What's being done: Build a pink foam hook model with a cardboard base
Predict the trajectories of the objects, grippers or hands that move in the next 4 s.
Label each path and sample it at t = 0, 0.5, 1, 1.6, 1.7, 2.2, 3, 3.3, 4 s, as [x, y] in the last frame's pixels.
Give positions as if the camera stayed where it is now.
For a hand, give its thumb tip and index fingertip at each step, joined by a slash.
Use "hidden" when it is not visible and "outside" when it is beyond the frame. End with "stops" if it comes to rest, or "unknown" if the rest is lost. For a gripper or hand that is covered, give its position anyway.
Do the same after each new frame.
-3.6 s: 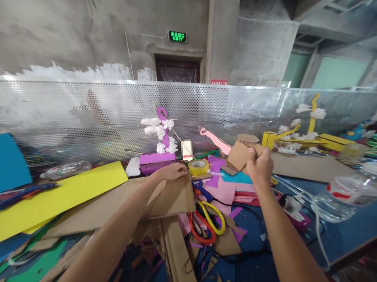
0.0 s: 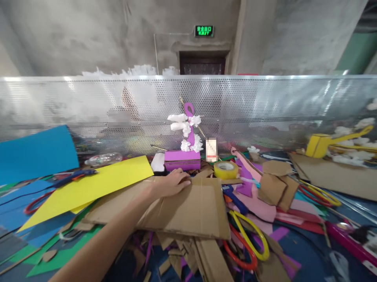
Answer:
large brown cardboard sheet: [165, 205] [160, 200] [182, 180] [177, 162] [156, 167] [127, 195] [125, 195] [128, 194] [129, 191]
scissors with red and yellow handles: [243, 233] [243, 233] [235, 231] [256, 228] [248, 226] [235, 205] [241, 205] [240, 209] [233, 211]
left hand: [190, 181]/[190, 179] [191, 169]/[191, 173] [205, 150]/[204, 157] [205, 126]/[205, 131] [192, 126]/[191, 132] [161, 146]/[161, 153] stops

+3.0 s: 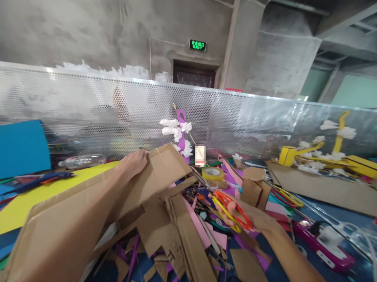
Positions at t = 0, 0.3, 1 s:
scissors with red and yellow handles: [227, 208] [225, 210] [220, 213]
right hand: [222, 206]/[213, 210] [216, 206]/[206, 207] [208, 199]/[202, 203]

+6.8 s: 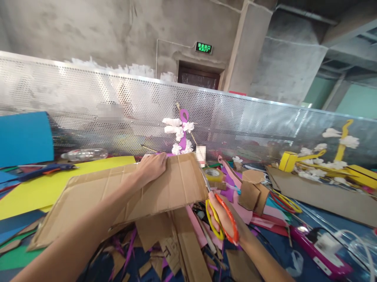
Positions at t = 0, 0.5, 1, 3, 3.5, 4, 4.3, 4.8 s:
large brown cardboard sheet: [127, 196] [126, 196] [129, 198] [141, 199] [137, 198] [120, 200] [109, 201] [103, 214]
scissors with red and yellow handles: [219, 213] [219, 213] [218, 214] hidden [221, 202] [203, 222] [196, 241] [204, 249]
left hand: [164, 158]/[163, 162] [165, 159]/[164, 163] [168, 160]/[166, 164] [176, 168]/[174, 171] [176, 171]/[175, 175] unknown

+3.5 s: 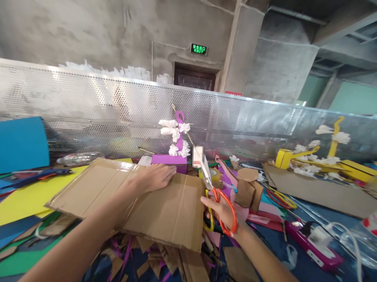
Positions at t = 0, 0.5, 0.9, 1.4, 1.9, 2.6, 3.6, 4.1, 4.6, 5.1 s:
large brown cardboard sheet: [133, 200] [117, 202] [105, 204] [100, 217] [95, 231] hidden [100, 256] stops
pink foam hook with cardboard base: [243, 185] [243, 185] [243, 185] [243, 184] [243, 177] [251, 169] [186, 181] [187, 177] [188, 177] [183, 180]
scissors with red and yellow handles: [216, 201] [199, 221] [192, 240] [200, 248] stops
right hand: [201, 196]/[203, 199] [194, 216]/[197, 215] [186, 233]/[197, 226] [250, 191]/[254, 188] [253, 178]/[258, 181] [273, 182]/[276, 174] [199, 186]/[199, 183] [198, 182]/[200, 183] [201, 182]/[201, 179] [197, 185]/[198, 184]

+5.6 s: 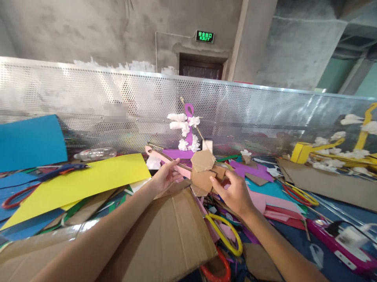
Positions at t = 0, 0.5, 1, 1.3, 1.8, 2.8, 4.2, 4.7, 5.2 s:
left hand: [179, 161]/[181, 165] [178, 163]/[178, 166] [177, 163]/[176, 166] [177, 163]/[178, 166] [177, 162]/[176, 164] [178, 163]/[179, 166] [176, 163]/[176, 165] [174, 162]/[174, 164] [173, 162]/[173, 165]
right hand: [212, 178]/[212, 177] [210, 179]/[211, 180] [233, 174]/[232, 179] [235, 189]/[237, 195] [229, 211]/[226, 216] [235, 222]/[228, 220] [225, 220]/[218, 218] [221, 222]/[220, 225] [217, 217]/[225, 218]

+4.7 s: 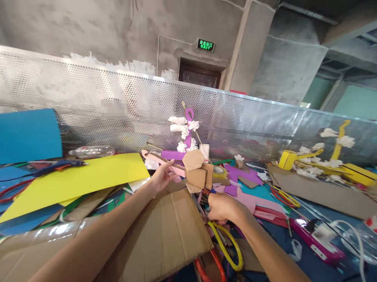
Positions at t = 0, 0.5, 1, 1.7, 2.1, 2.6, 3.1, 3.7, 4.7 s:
pink foam hook with cardboard base: [190, 170] [190, 170] [192, 173] [193, 174] [193, 174] [193, 174] [193, 174] [194, 174] [168, 166]
beige pen: hidden [205, 210] [225, 219] [205, 188] [201, 191] [201, 191] [200, 192] [202, 194] [213, 172]
left hand: [174, 162]/[174, 164] [174, 162]/[173, 165] [176, 163]/[176, 167] [178, 164]/[178, 168] [177, 164]/[178, 168] [178, 164]/[178, 168] [178, 164]/[179, 168] [177, 164]/[177, 168] [171, 144]/[167, 145]
right hand: [216, 220]/[216, 223] [213, 215]/[221, 216] [218, 211]/[218, 212] [199, 192]/[196, 194] [196, 195]/[196, 197] [196, 195]/[196, 198] [196, 195]/[196, 198] [198, 196]/[197, 200] [210, 172]/[206, 172]

